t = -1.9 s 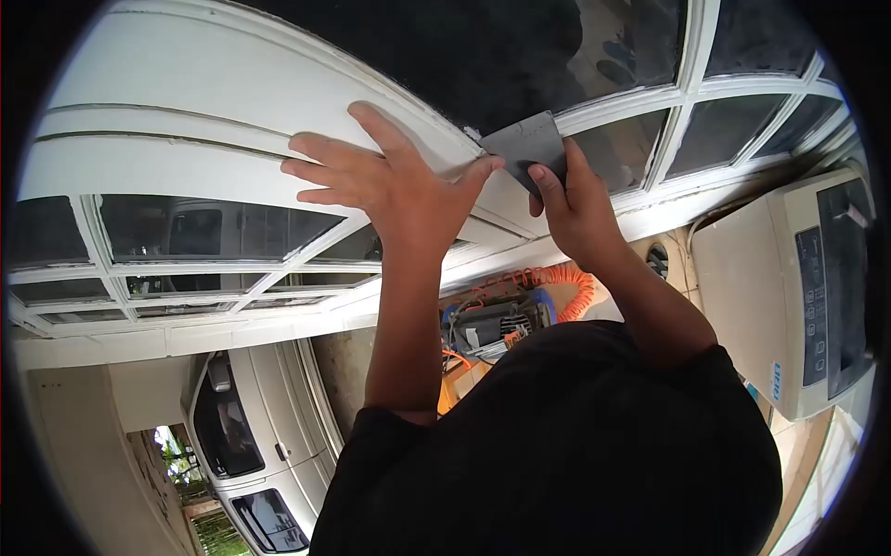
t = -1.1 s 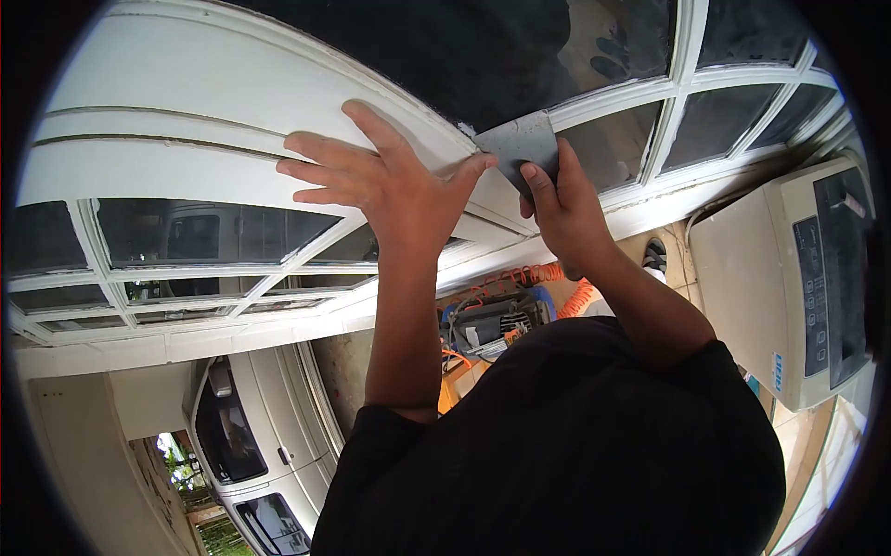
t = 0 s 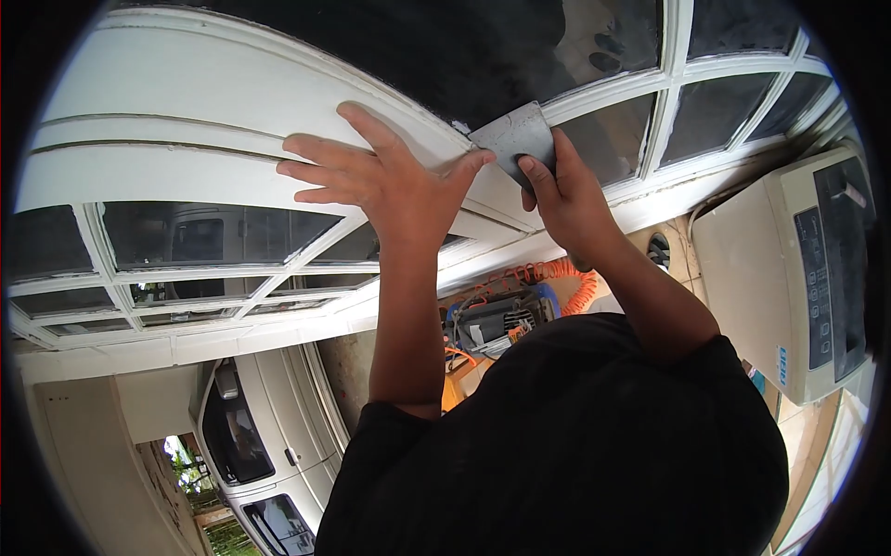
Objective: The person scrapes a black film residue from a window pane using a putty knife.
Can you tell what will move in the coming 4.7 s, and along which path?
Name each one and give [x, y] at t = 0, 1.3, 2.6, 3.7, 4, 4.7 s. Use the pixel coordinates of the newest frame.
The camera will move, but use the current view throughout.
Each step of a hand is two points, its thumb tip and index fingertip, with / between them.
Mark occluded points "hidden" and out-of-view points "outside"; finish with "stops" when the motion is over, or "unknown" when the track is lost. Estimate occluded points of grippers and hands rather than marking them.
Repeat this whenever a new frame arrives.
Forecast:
right hand: [522, 157]/[530, 156] [516, 155]/[519, 156] [507, 155]/[512, 152] [516, 158]/[519, 159] stops

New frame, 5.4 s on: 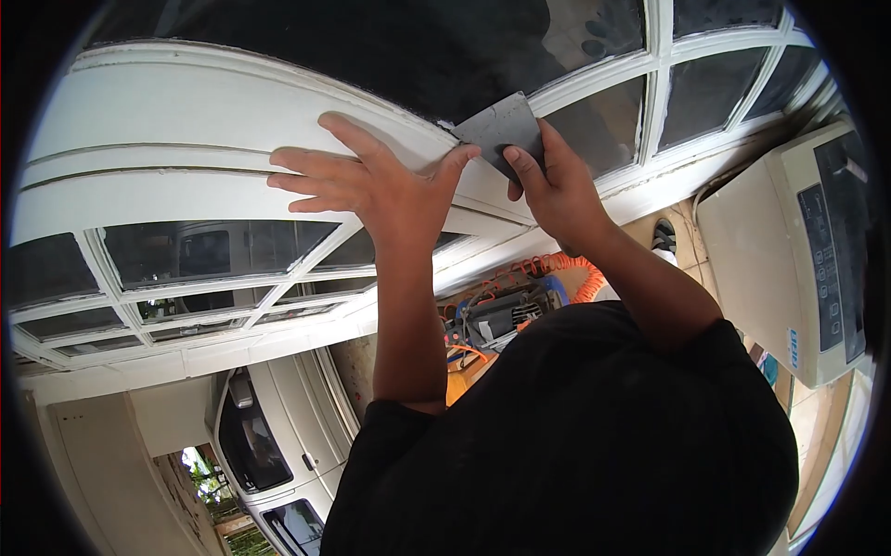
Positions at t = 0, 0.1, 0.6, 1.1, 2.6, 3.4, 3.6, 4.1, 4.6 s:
right hand: [509, 149]/[515, 149] [511, 148]/[515, 148] [508, 153]/[515, 154] [510, 152]/[515, 152] [510, 145]/[517, 139] [502, 144]/[510, 132] [500, 140]/[508, 128] stops

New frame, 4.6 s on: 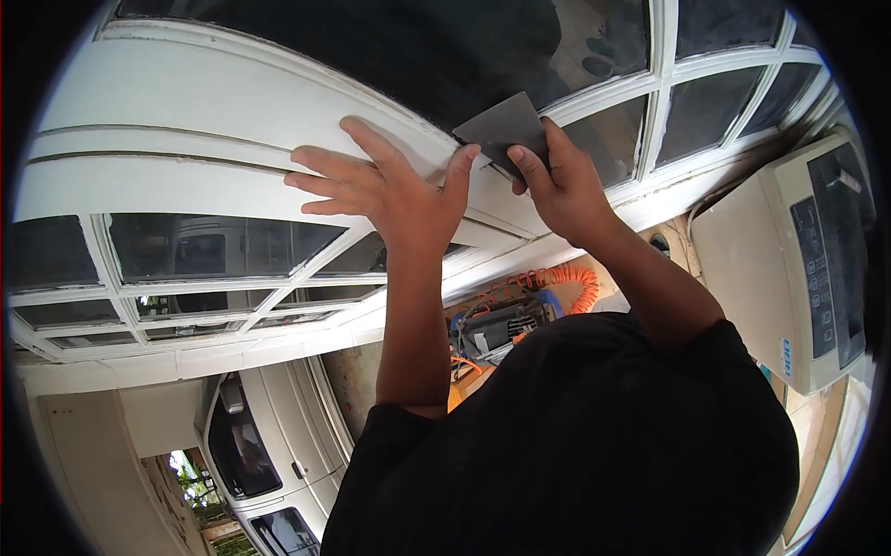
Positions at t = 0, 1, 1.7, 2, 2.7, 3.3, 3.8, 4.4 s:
wide metal putty knife: [508, 135] [509, 140] [576, 161] [589, 210] [535, 150] [528, 137] [581, 132] [509, 371]
right hand: [511, 150]/[520, 139] [513, 152]/[517, 146] [567, 167]/[565, 153] [586, 219]/[580, 203] [530, 160]/[532, 151] [520, 154]/[522, 142] [568, 144]/[570, 130] [511, 387]/[517, 373]

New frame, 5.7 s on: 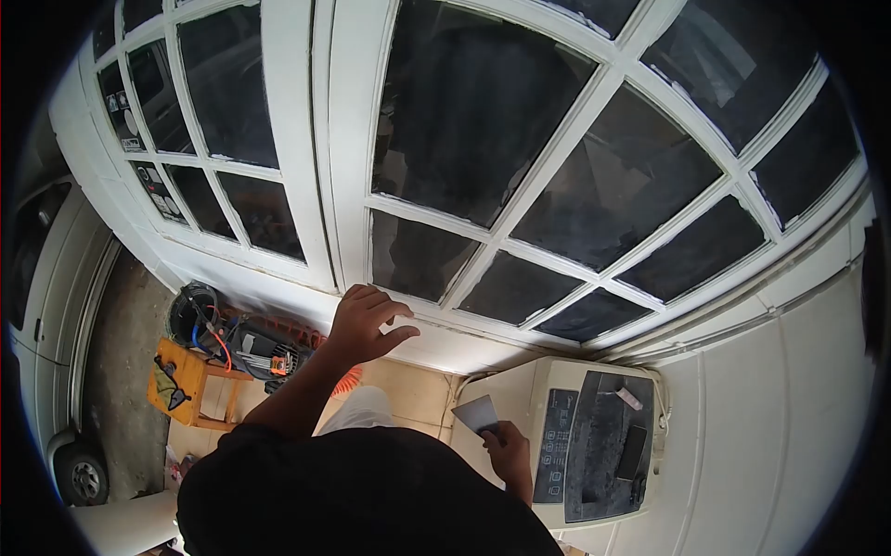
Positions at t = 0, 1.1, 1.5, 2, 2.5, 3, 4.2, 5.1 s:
wide metal putty knife: [480, 417] [534, 367] [520, 388] [521, 386] [485, 345] [438, 300] [444, 202] [443, 201]
left hand: [415, 336]/[404, 317] [509, 265]/[500, 211] [415, 339]/[389, 343] [431, 312]/[404, 251] [427, 248]/[410, 195] [392, 277]/[401, 272] [425, 216]/[348, 176] [422, 213]/[354, 174]
right hand: [486, 434]/[489, 430] [533, 381]/[538, 377] [522, 403]/[523, 400] [521, 401]/[522, 397] [483, 360]/[485, 356] [435, 319]/[439, 307] [447, 211]/[460, 207] [449, 210]/[458, 205]

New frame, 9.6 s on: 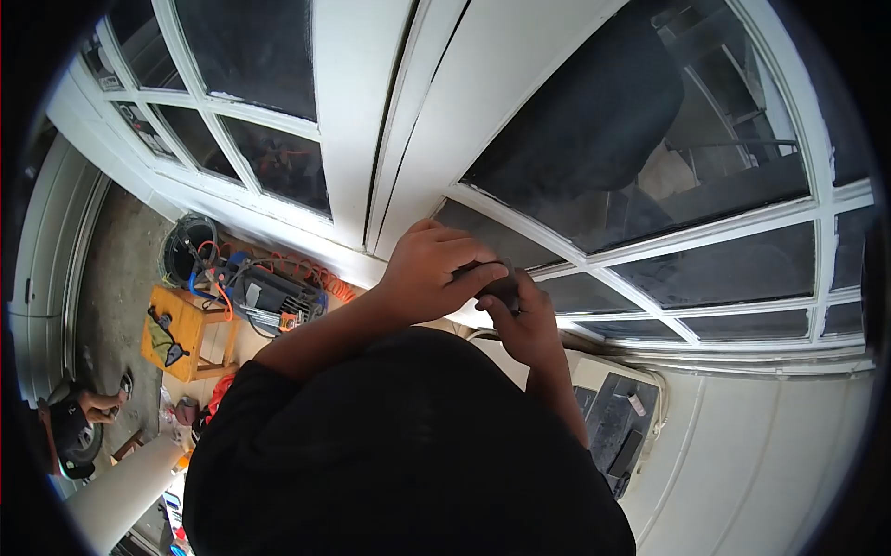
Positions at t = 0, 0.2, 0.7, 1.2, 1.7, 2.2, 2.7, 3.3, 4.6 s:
wide metal putty knife: [501, 288] [473, 283] [484, 291] [538, 274] [563, 237] [552, 228] [554, 222] [548, 219] [546, 214]
left hand: [493, 280]/[488, 265] [473, 259]/[463, 257] [465, 253]/[464, 250] [487, 253]/[452, 168] [526, 238]/[491, 149] [529, 227]/[423, 158] [531, 226]/[427, 157] [529, 223]/[422, 158] [520, 215]/[422, 159]
right hand: [482, 300]/[491, 275] [470, 312]/[477, 297] [512, 345]/[519, 326] [540, 334]/[536, 308] [583, 291]/[587, 257] [590, 278]/[578, 237] [601, 277]/[582, 233] stops

